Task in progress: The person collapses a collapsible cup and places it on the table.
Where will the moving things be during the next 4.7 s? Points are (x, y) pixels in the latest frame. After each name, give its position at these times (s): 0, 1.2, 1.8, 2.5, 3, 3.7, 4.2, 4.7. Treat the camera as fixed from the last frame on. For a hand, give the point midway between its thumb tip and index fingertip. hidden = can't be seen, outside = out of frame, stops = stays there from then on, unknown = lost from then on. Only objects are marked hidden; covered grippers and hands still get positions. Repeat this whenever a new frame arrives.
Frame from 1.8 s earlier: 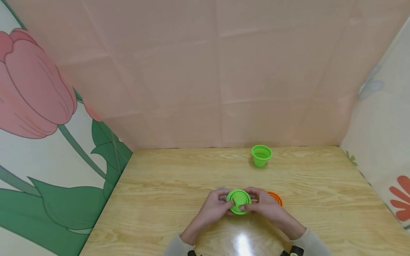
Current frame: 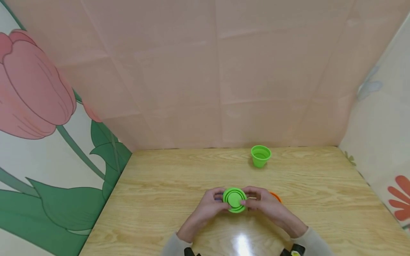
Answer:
left hand: (240, 201) (239, 200) (235, 197) (234, 201) (234, 200) (235, 198) (233, 196) (230, 196)

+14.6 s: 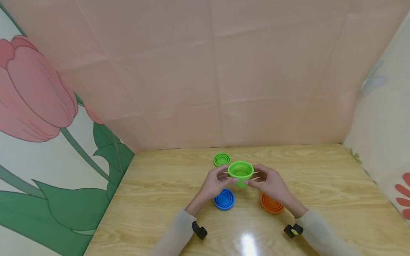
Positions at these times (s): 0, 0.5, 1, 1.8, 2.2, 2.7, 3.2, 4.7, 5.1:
larger green collapsible cup: (241, 174) (231, 185) (232, 188) (233, 193) stops
left hand: (244, 172) (235, 184) (234, 187) (232, 187) (233, 189) (230, 189) stops
right hand: (254, 176) (245, 189) (244, 191) (243, 191) (242, 192) (247, 187) (244, 189) stops

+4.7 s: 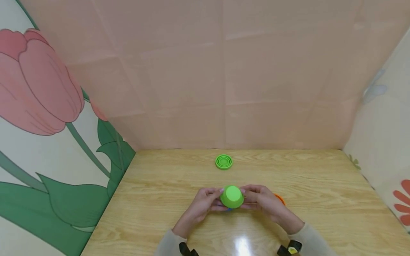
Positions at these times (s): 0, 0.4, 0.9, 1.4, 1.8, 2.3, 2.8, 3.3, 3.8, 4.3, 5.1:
larger green collapsible cup: (233, 197) (232, 196) (234, 197) (236, 198) (235, 200) (237, 201) (237, 204) (237, 205) (235, 202) (236, 202) (236, 205)
left hand: (233, 193) (232, 191) (235, 192) (237, 193) (237, 194) (238, 196) (238, 200) (237, 204) (237, 197) (239, 197) (239, 201)
right hand: (246, 192) (247, 191) (247, 192) (249, 194) (249, 195) (249, 197) (248, 198) (247, 198) (248, 195) (247, 197) (246, 200)

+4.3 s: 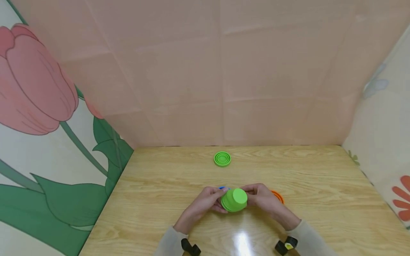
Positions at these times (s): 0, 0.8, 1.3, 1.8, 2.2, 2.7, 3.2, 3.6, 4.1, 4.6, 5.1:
larger green collapsible cup: (234, 200) (234, 203) (233, 201) (229, 194) (234, 196) (234, 196) (232, 195) (235, 197) (234, 195) (234, 192) (232, 190)

